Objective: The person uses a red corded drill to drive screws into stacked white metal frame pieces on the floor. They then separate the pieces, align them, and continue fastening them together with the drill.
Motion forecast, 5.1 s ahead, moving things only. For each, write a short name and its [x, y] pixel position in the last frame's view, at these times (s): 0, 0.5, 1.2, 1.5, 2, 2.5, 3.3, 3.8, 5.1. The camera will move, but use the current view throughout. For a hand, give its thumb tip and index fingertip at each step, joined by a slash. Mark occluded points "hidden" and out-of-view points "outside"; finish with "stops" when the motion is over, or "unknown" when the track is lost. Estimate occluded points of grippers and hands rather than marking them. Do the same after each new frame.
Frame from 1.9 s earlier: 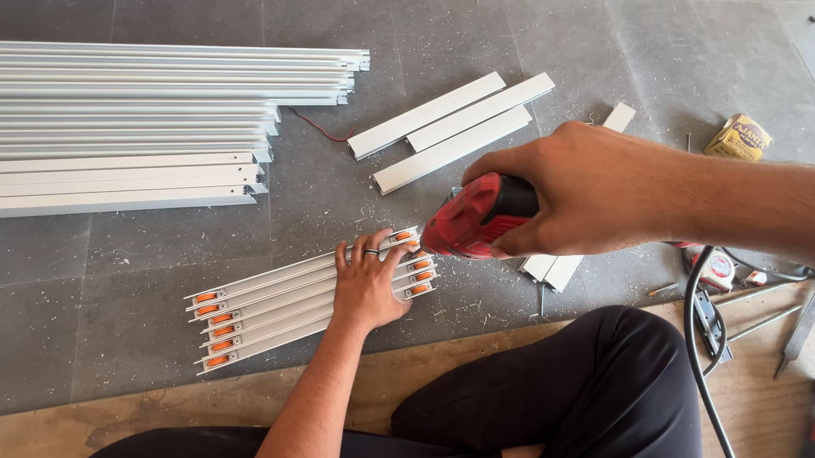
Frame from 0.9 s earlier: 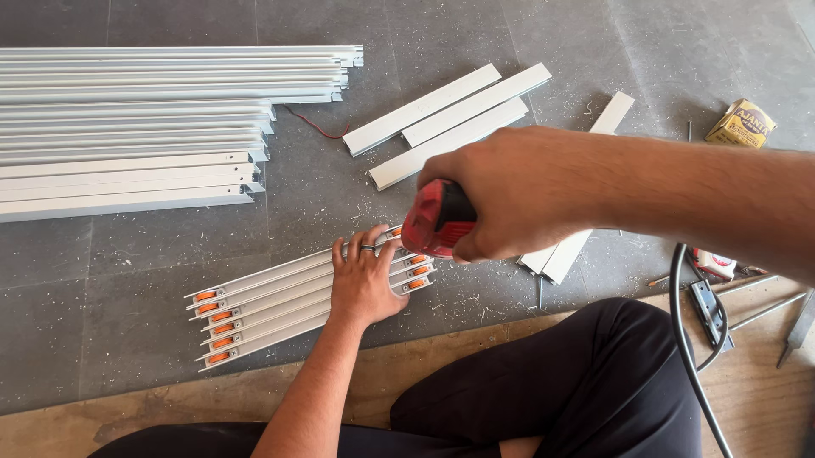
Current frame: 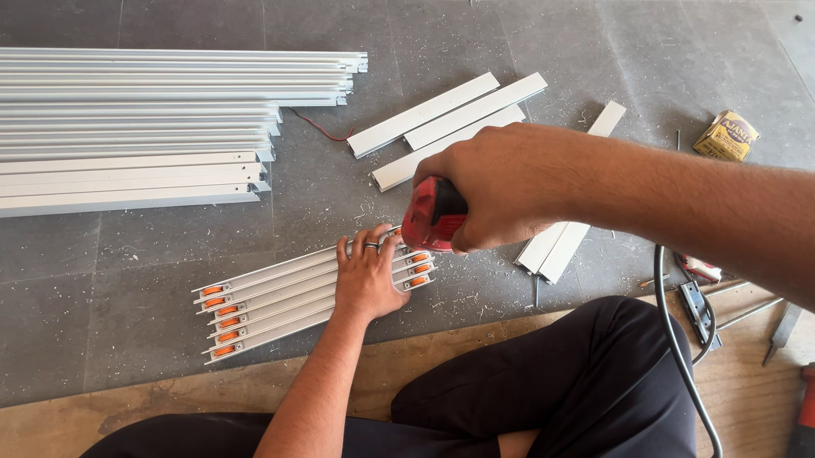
red corded drill: [433, 214] [436, 212] [432, 214] [431, 212] [433, 212] [434, 215] [596, 158] [548, 189] [506, 216]
left hand: [400, 300]/[395, 236] [400, 298]/[396, 233] [401, 298]/[392, 231] [402, 297]/[391, 232] [399, 298]/[389, 231] [398, 298]/[388, 231] [406, 299]/[391, 217] [451, 209]/[455, 197] [316, 180]/[317, 172]
right hand: [465, 257]/[431, 207] [469, 255]/[438, 203] [466, 254]/[434, 202] [457, 255]/[434, 205] [471, 249]/[435, 200] [470, 255]/[432, 209] [600, 180]/[583, 131] [584, 198]/[549, 193] [535, 225]/[512, 214]

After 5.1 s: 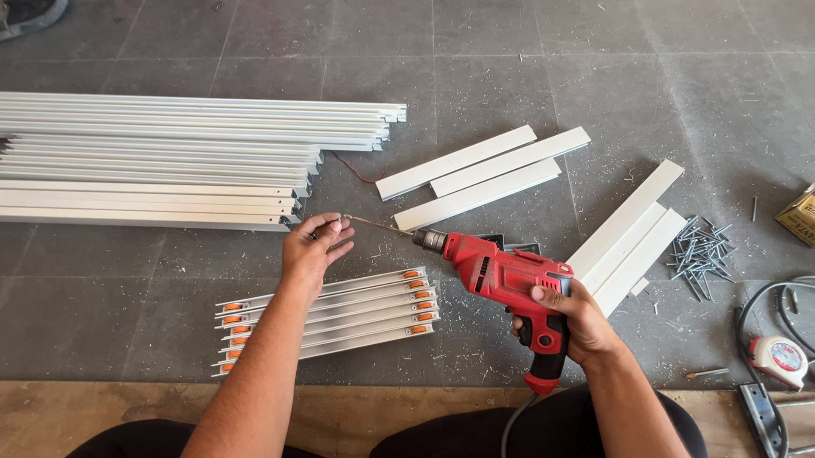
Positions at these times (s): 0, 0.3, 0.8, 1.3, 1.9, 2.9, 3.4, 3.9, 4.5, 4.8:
red corded drill: [509, 277] [508, 280] [544, 274] [513, 235] [457, 243] [443, 246] [438, 245] [408, 254] [398, 262] [400, 257]
small screw: [343, 216] [339, 228] [367, 266] hidden hidden hidden hidden hidden hidden hidden
left hand: [337, 225]/[340, 218] [335, 232]/[339, 224] [372, 272]/[374, 263] [427, 352]/[413, 265] [422, 351]/[419, 276] [422, 350]/[417, 278] [422, 350]/[416, 278] [425, 345]/[409, 271] stops
right hand: [535, 290]/[520, 276] [533, 295]/[516, 267] [564, 301]/[552, 246] [525, 270]/[519, 204] [464, 282]/[459, 223] [454, 282]/[445, 230] [444, 286]/[439, 233] [419, 301]/[409, 244] stops

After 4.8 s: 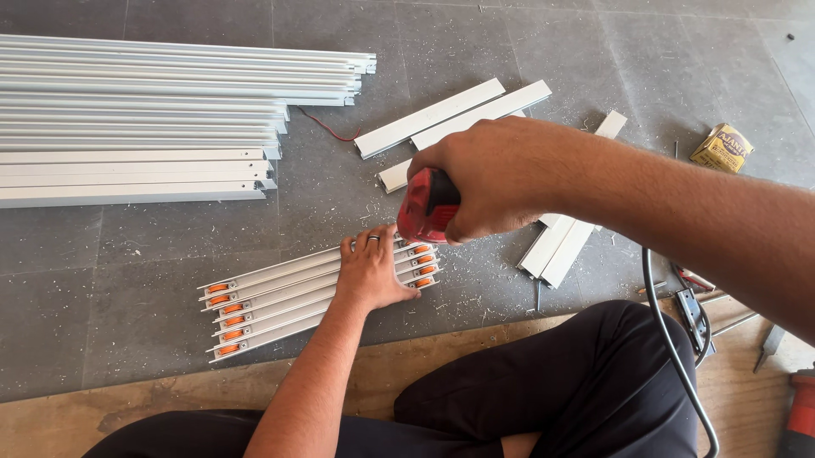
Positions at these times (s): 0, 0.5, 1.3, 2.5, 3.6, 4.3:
red corded drill: [428, 206] [425, 210] [504, 174] [546, 187] [491, 234] [502, 234]
left hand: [416, 301]/[391, 224] [417, 301]/[389, 223] [413, 298]/[392, 222] [460, 199]/[458, 194] [295, 185]/[305, 189] [312, 185]/[321, 196]
right hand: [456, 250]/[426, 196] [459, 254]/[422, 208] [514, 214]/[493, 158] [582, 194]/[545, 192] [511, 246]/[492, 219] [528, 259]/[514, 216]

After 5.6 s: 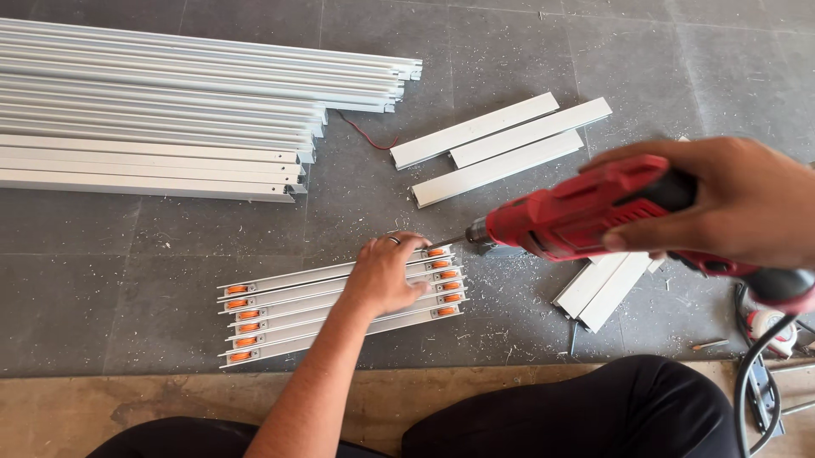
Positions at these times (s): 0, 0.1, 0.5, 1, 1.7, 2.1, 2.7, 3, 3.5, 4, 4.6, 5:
red corded drill: [586, 214] [570, 206] [504, 197] [483, 197] [468, 201] [439, 221] [445, 211] [453, 212] [449, 212] stops
left hand: [428, 287]/[424, 244] [430, 292]/[424, 241] [427, 292]/[421, 240] [422, 291]/[421, 241] [432, 298]/[420, 233] [420, 322]/[408, 234] stops
right hand: [605, 246]/[598, 180] [589, 241]/[581, 177] [507, 235]/[501, 175] [488, 237]/[485, 186] [481, 247]/[475, 194] [468, 270]/[441, 213] [472, 264]/[449, 197] [478, 263]/[459, 199] [471, 266]/[452, 200] [479, 264]/[456, 199] [482, 267]/[446, 199] [483, 267]/[457, 204]

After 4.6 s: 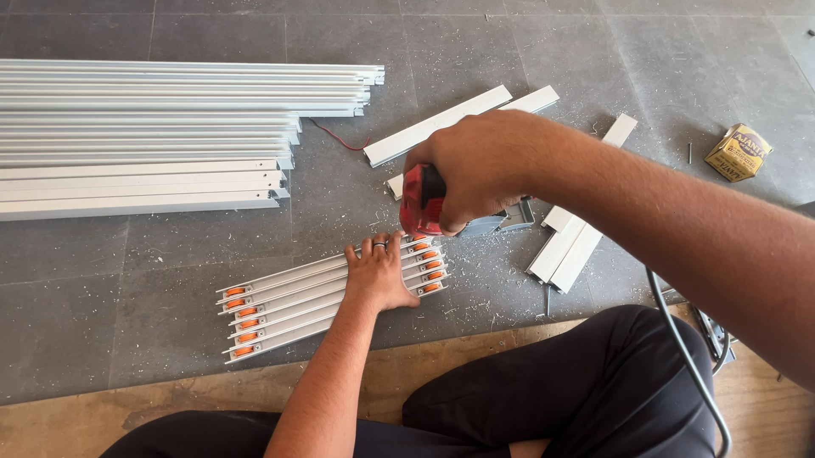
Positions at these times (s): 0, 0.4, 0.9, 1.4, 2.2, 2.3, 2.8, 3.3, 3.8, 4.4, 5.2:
red corded drill: [424, 201] [429, 200] [431, 202] [577, 135] [498, 211] [494, 211] [486, 210] [499, 216] [489, 217] [514, 209] [620, 217]
white metal frame piece with orange rollers: [325, 263] [325, 263] [325, 263] [325, 263] [331, 266] [330, 264] [329, 257] [324, 262] [318, 257] [306, 322] [352, 326]
left hand: [413, 312]/[395, 232] [413, 311]/[395, 232] [414, 308]/[395, 230] [421, 313]/[395, 231] [408, 292]/[392, 257] [403, 294]/[393, 272] [403, 287]/[400, 275] [406, 278]/[400, 277] [329, 252]/[332, 254] [293, 310]/[290, 306] [339, 330]/[341, 329]
right hand: [462, 238]/[424, 185] [463, 238]/[434, 188] [462, 242]/[443, 190] [591, 132]/[572, 108] [537, 225]/[503, 214] [533, 223]/[502, 213] [519, 217]/[493, 212] [528, 227]/[503, 231] [525, 224]/[495, 221] [555, 224]/[518, 206] [658, 284]/[589, 236]

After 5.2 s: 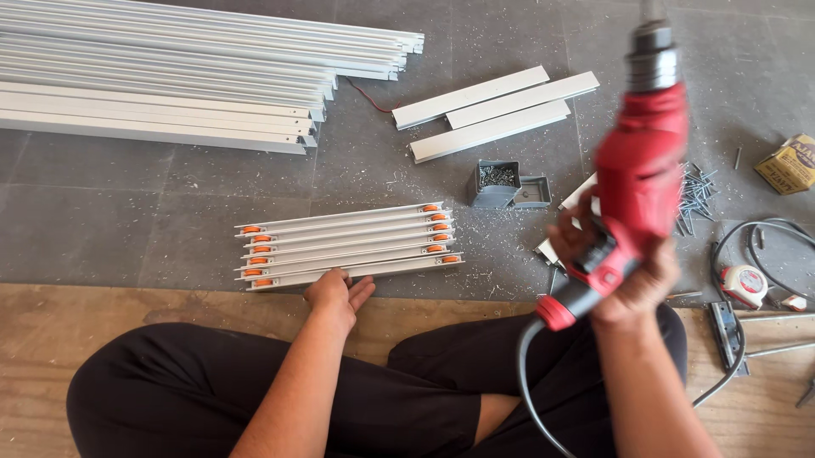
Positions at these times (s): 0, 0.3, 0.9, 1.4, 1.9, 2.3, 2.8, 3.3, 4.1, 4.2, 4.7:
red corded drill: [637, 178] [736, 221] [655, 235] [581, 235] [528, 242] [470, 217] [468, 209] [521, 216] [574, 234] [582, 232] [631, 272]
left hand: [343, 274]/[345, 274] [389, 263]/[375, 258] [415, 277]/[414, 269] [420, 276]/[418, 269] [420, 276]/[419, 268] [420, 274]/[419, 266] [420, 272]/[419, 264] [420, 272]/[418, 264] [437, 273]/[432, 261] [442, 273]/[436, 259] [448, 276]/[440, 257]
right hand: [665, 251]/[601, 200] [777, 303]/[715, 241] [653, 269]/[621, 220] [608, 271]/[590, 217] [558, 281]/[527, 206] [476, 247]/[483, 204] [482, 248]/[483, 198] [531, 249]/[526, 202] [578, 266]/[585, 222] [587, 261]/[596, 226] [663, 281]/[649, 275]

